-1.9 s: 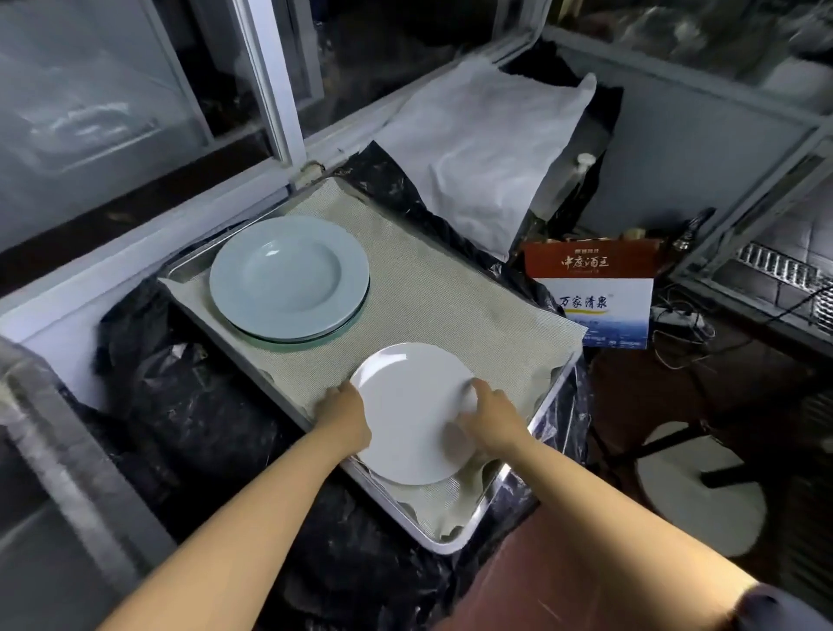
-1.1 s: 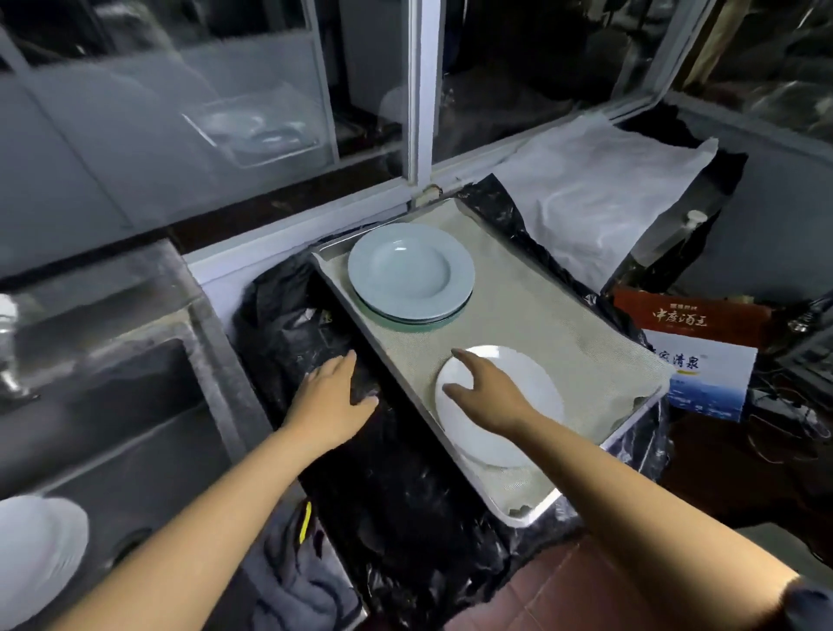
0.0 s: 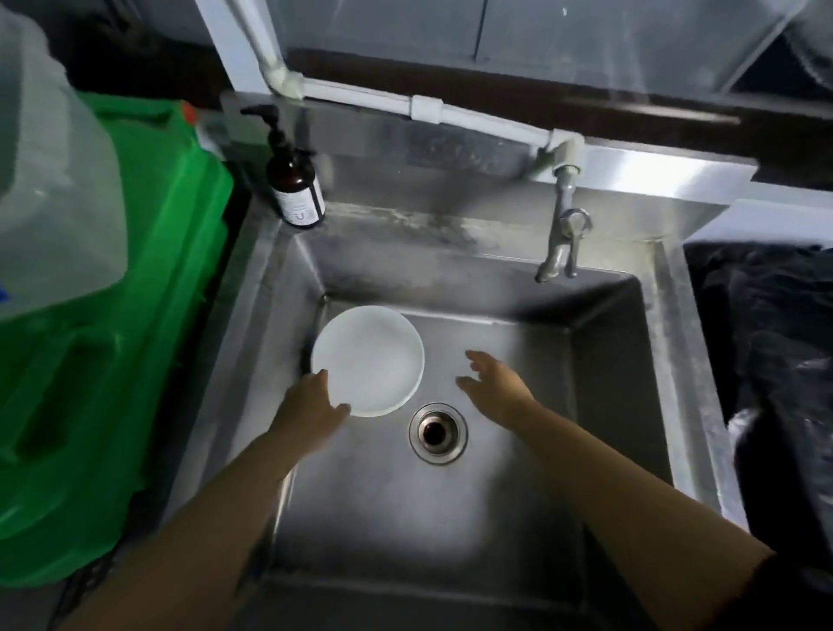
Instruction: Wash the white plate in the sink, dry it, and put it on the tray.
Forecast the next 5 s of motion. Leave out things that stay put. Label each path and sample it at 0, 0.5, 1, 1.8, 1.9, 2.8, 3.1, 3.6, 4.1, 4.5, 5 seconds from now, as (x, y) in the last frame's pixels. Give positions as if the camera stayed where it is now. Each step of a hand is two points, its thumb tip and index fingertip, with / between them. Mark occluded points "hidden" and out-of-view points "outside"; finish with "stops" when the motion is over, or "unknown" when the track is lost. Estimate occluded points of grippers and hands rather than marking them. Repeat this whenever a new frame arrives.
white plate: (367, 360) (371, 362) (371, 369) (457, 407) (469, 416) (511, 476) (548, 499) (765, 541) outside outside outside
left hand: (347, 404)/(326, 382) (348, 379)/(321, 365) (347, 372)/(330, 365) (395, 443)/(400, 399) (403, 467)/(420, 410) (494, 625)/(512, 538) outside/(572, 594) outside outside outside unknown
right hand: (456, 378)/(466, 350) (408, 355)/(416, 343) (407, 373)/(409, 358) (522, 419)/(533, 384) (539, 428)/(553, 391) outside outside outside outside unknown

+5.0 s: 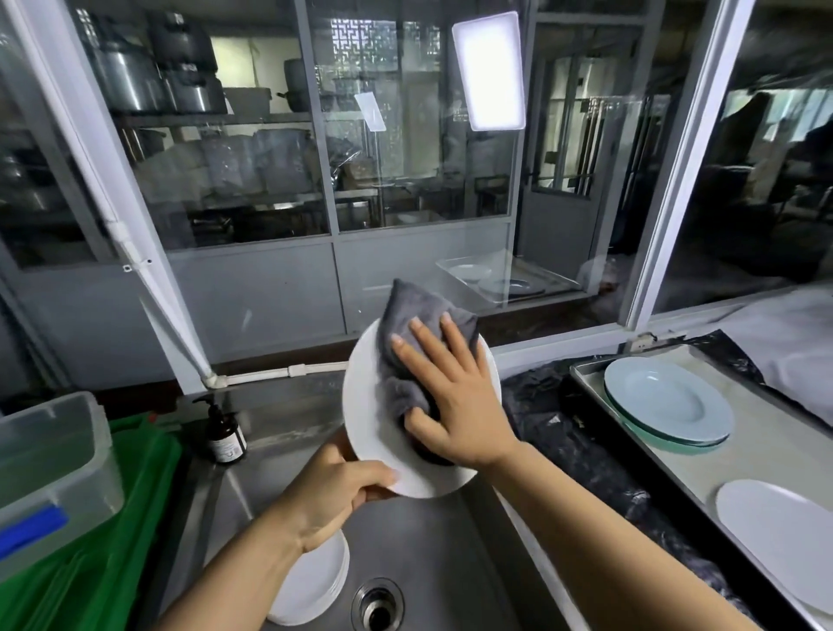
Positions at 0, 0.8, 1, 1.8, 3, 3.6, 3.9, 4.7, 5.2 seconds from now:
white plate: (419, 406) (391, 381) (378, 373) (395, 373) (419, 437) (418, 391) (421, 398) (399, 392) (382, 398)
gray and yellow cloth: (423, 358) (442, 358) (420, 396) (445, 427) (416, 353) (488, 402) (477, 381) (413, 432) (447, 407)
left hand: (397, 481)/(404, 434) (372, 461)/(382, 422) (364, 418)/(370, 391) (373, 332)/(389, 353) (428, 408)/(422, 381) (387, 362)/(403, 361) (381, 350)/(401, 359) (344, 374)/(392, 393) (329, 379)/(367, 383)
right hand: (407, 403)/(400, 336) (437, 397)/(421, 334) (412, 460)/(393, 389) (420, 401)/(411, 363) (391, 394)/(379, 348) (464, 376)/(488, 326) (457, 366)/(471, 316) (388, 503)/(369, 439) (431, 445)/(433, 383)

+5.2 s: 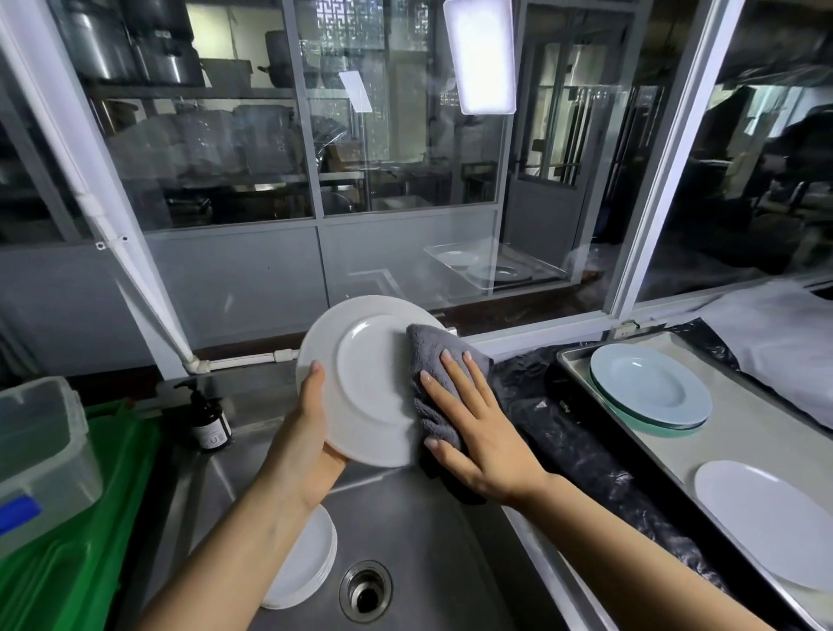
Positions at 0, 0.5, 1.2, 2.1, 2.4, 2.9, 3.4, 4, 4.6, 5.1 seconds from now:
white plate: (377, 381) (401, 417) (384, 454) (418, 457) (447, 497) (458, 578) (459, 578) (583, 509) (776, 508) (774, 503)
gray and yellow cloth: (446, 390) (477, 423) (434, 486) (461, 461) (511, 513) (574, 627) outside outside stops
left hand: (323, 362)/(361, 367) (345, 381)/(374, 395) (394, 438)/(422, 455) (414, 523)/(438, 495) (433, 557)/(456, 517) (444, 630)/(456, 588) outside/(461, 599) (570, 545)/(587, 510) (744, 503)/(731, 473) (768, 501)/(729, 469)
right hand: (428, 428)/(429, 366) (441, 398)/(470, 335) (436, 503)/(413, 437) (436, 431)/(428, 380) (497, 480)/(490, 429) (564, 620)/(571, 565) (558, 624)/(577, 579) (667, 544)/(675, 496) outside outside

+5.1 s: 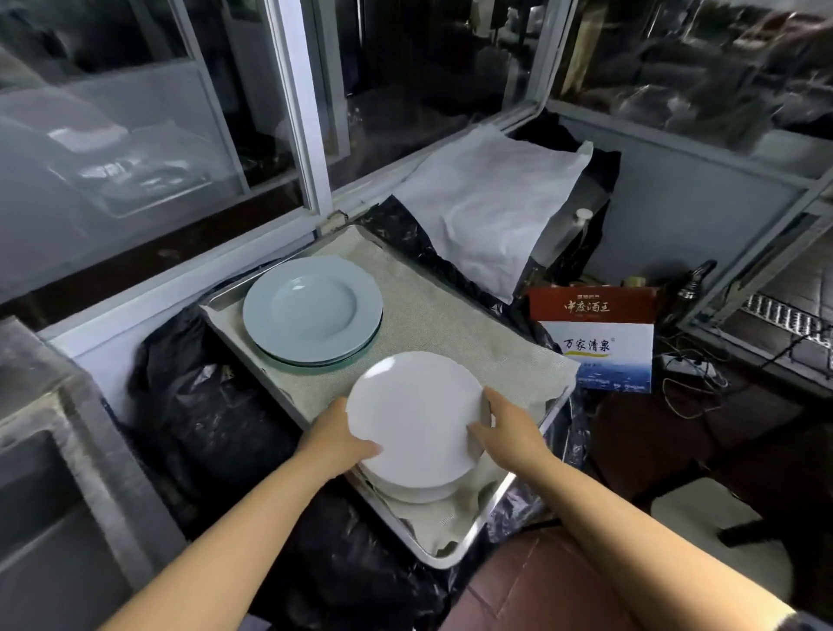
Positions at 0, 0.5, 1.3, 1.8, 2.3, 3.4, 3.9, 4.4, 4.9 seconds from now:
left hand: (384, 448)/(366, 409) (388, 455)/(353, 421) (379, 440)/(347, 398) (137, 535)/(75, 481) outside outside outside outside outside
right hand: (473, 425)/(480, 415) (475, 429)/(476, 416) (443, 436)/(449, 391) (227, 485)/(224, 426) outside outside outside outside outside

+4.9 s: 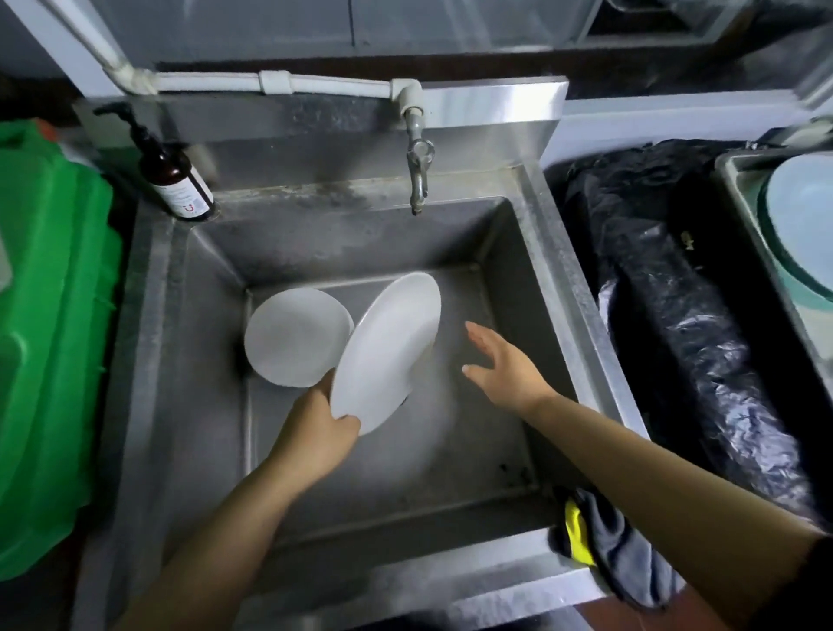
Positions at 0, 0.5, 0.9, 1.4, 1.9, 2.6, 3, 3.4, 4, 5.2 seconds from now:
white plate: (385, 353) (419, 406) (464, 427) (602, 368) (743, 148) (810, 41) (816, 124) (755, 93) (786, 35) (758, 51)
gray and yellow cloth: (622, 546) (622, 546) (638, 504) (713, 492) outside outside outside outside outside outside
left hand: (348, 415)/(357, 365) (413, 483)/(406, 435) (466, 505)/(466, 454) (592, 495)/(587, 421) (684, 395)/(660, 279) (651, 342)/(704, 267) (703, 388)/(717, 278) (656, 360)/(671, 252) (793, 340)/(656, 228) (616, 103)/(508, 122)
right hand: (462, 367)/(468, 322) (583, 534)/(596, 465) (642, 503)/(617, 442) (710, 437)/(711, 341) (830, 324)/outside (673, 344)/(710, 191) (726, 201)/outside (721, 280)/(671, 99) (737, 234)/(712, 16) outside

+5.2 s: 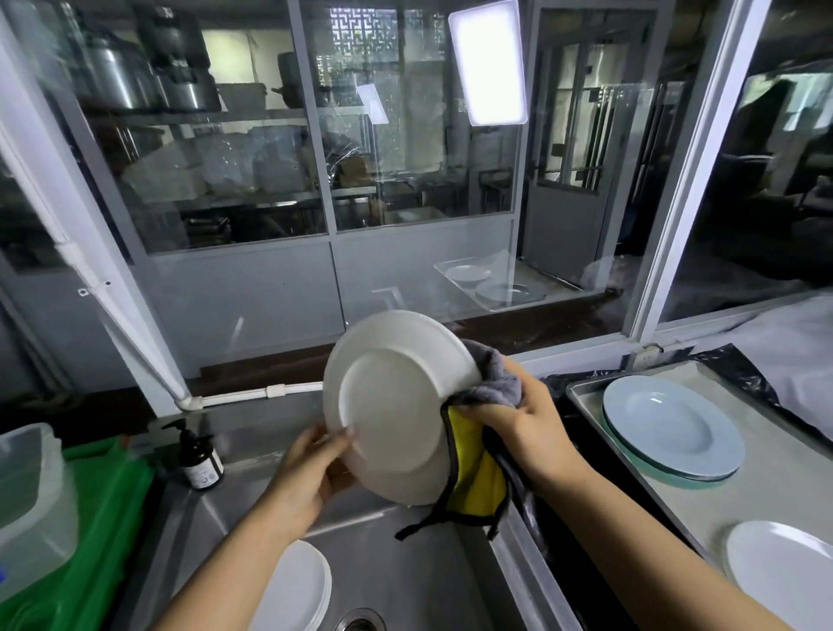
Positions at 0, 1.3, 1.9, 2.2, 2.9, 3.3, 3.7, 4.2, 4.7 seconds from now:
white plate: (401, 407) (388, 429) (403, 404) (383, 392) (382, 405) (384, 425) (373, 443) (368, 472) (392, 470)
gray and yellow cloth: (479, 436) (435, 372) (417, 424) (418, 446) (412, 445) (425, 413) (443, 453) (436, 476) (423, 541)
left hand: (366, 426)/(358, 424) (385, 444)/(392, 413) (359, 385)/(383, 387) (325, 370)/(384, 385) (335, 366)/(366, 394) (351, 383)/(365, 404) (363, 470)/(362, 439) (315, 424)/(379, 461) (362, 518)/(389, 484)
right hand: (458, 409)/(450, 356) (402, 414)/(410, 328) (380, 493)/(376, 410) (396, 499)/(371, 454) (400, 504)/(381, 431) (400, 431)/(399, 359) (415, 453)/(434, 350) (432, 461)/(409, 408) (411, 544)/(387, 483)

